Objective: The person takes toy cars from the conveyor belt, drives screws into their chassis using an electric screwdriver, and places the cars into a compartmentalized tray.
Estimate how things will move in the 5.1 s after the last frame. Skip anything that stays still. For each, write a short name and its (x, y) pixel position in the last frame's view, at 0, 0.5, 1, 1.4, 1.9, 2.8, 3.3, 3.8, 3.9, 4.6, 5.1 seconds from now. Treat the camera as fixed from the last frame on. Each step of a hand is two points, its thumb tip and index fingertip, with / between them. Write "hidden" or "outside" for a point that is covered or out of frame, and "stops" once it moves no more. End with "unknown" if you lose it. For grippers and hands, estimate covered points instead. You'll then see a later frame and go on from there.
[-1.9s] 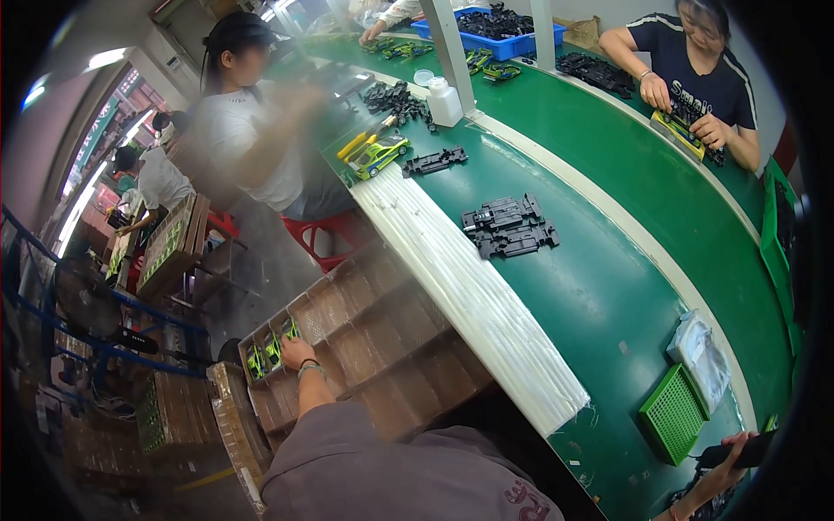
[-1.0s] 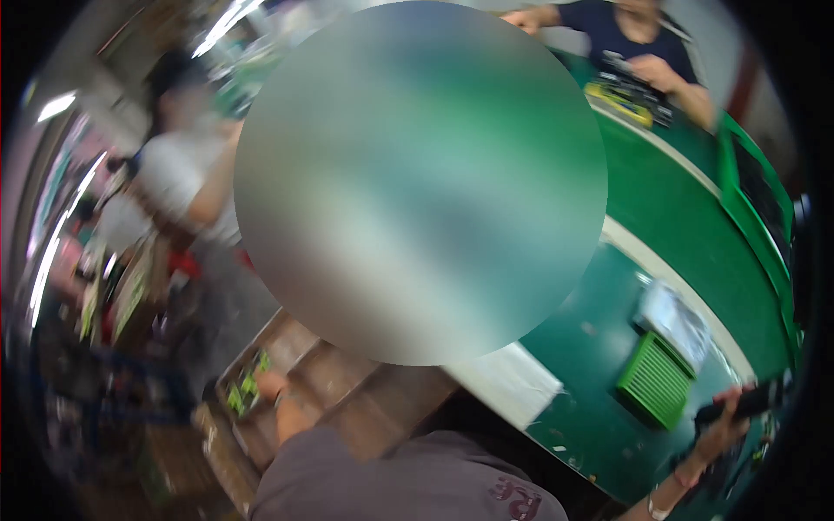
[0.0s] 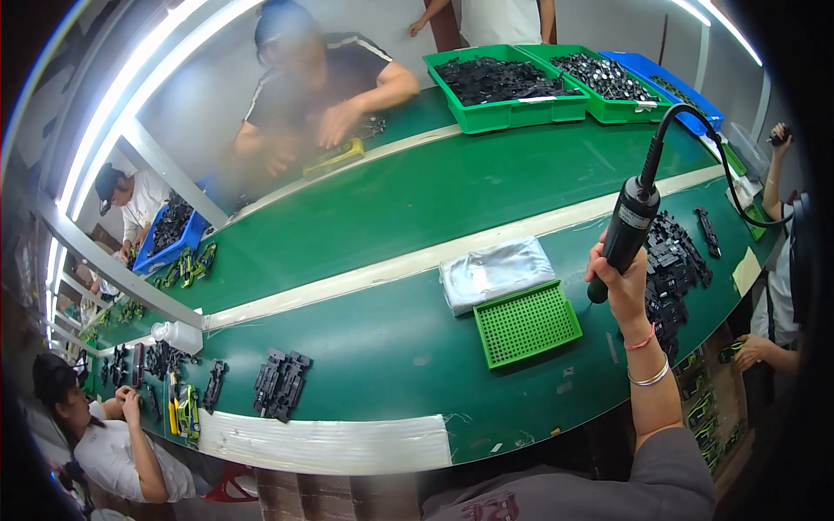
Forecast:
black electric screwdriver: (624, 237) (632, 234) (637, 232) (644, 230) (636, 232) (638, 230) hidden hidden hidden (643, 229) (636, 232)
left hand: (248, 490)/(243, 492) outside outside outside outside outside outside outside outside (285, 331)/(275, 310) (393, 241)/(387, 218)
right hand: (594, 261)/(601, 246) (609, 241)/(609, 238) (623, 234)/(617, 230) (632, 230)/(625, 217) (634, 218)/(623, 206) (633, 222)/(622, 214) unknown

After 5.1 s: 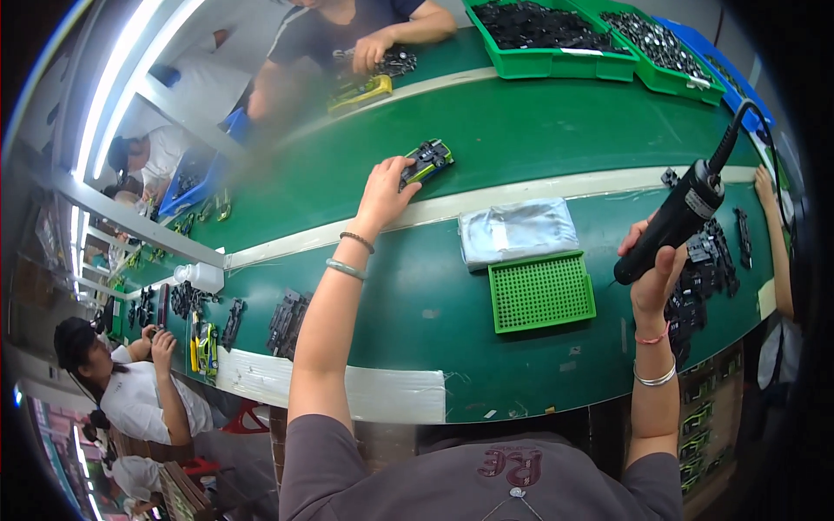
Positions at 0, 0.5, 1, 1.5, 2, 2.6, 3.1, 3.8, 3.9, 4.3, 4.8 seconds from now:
black electric screwdriver: (670, 224) (664, 211) (657, 208) (629, 248) (586, 232) (588, 223) (643, 147) (633, 145) (637, 150) (629, 183) (638, 180)
lime green and black toy car: (422, 165) (522, 223) (519, 228) (517, 226) (516, 225) (515, 225) (521, 225) (522, 226) (520, 226) (510, 223) (514, 221)
left hand: (416, 186)/(411, 162) (501, 249)/(515, 214) stops
right hand: (673, 252)/(643, 224) (664, 239)/(634, 222) (653, 244)/(626, 228) (672, 342)/(570, 234) (607, 303)/(533, 244) (608, 293)/(531, 237) (670, 188)/(594, 149) (656, 198)/(582, 150) (669, 211)/(579, 151) (673, 291)/(556, 180) (696, 274)/(571, 173)

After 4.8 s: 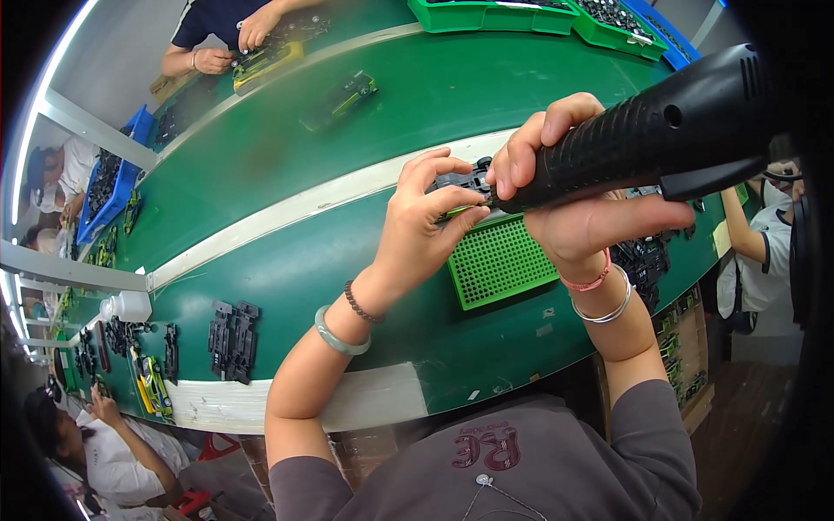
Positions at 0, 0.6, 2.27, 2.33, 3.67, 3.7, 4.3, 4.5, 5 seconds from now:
black electric screwdriver: (639, 137) (600, 90) (555, 190) (554, 188) (477, 86) (488, 88) (555, 185) (548, 185) (541, 190)
lime green and black toy car: (469, 184) (472, 188) (471, 185) (470, 184) (449, 195) (450, 193) stops
left hand: (482, 219)/(478, 197) (458, 215)/(472, 184) (463, 215)/(474, 183) (463, 214)/(473, 183) (421, 223)/(414, 177) stops
right hand: (700, 237)/(557, 127) (625, 132)/(540, 106) (584, 261)/(483, 210) (578, 260)/(480, 211) (510, 145)/(424, 126) (520, 145)/(430, 125) (598, 253)/(491, 203) (583, 252)/(486, 205) (561, 266)/(474, 214)

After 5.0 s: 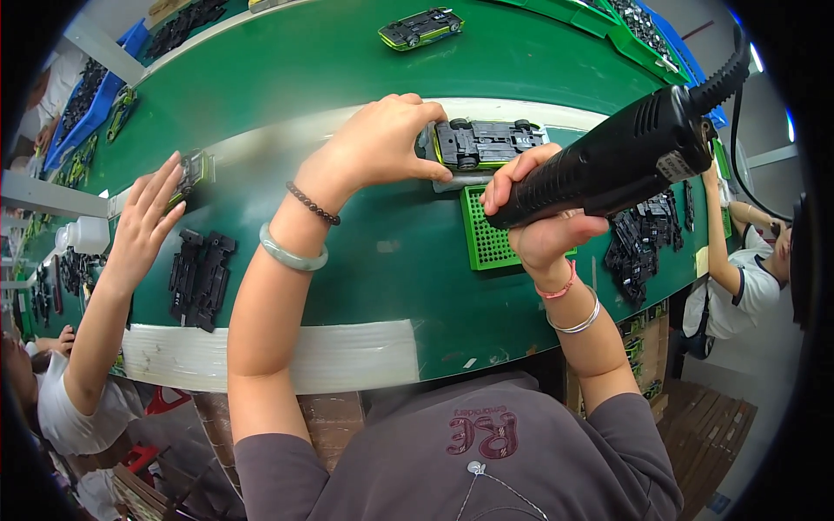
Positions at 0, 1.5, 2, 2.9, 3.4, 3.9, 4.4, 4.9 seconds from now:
black electric screwdriver: (602, 162) (505, 37) (501, 45) (698, 152) (666, 194) (663, 193) (663, 198) (656, 189)
lime green and black toy car: (487, 145) (475, 153) (477, 153) (486, 147) (390, 78) (299, 89) (487, 75) (169, 77)
left hand: (440, 172)/(436, 120) (447, 170)/(439, 124) (448, 175)/(435, 131) (443, 176)/(442, 126) (357, 65)/(356, 23) (306, 100)/(304, 74) (480, 89)/(480, 65) (164, 117)/(154, 91)
right hand: (618, 236)/(517, 170) (541, 59)/(454, 78) (540, 62)/(449, 82) (728, 204)/(649, 130) (674, 232)/(627, 187) (670, 232)/(619, 191) (668, 238)/(623, 189) (658, 224)/(619, 178)

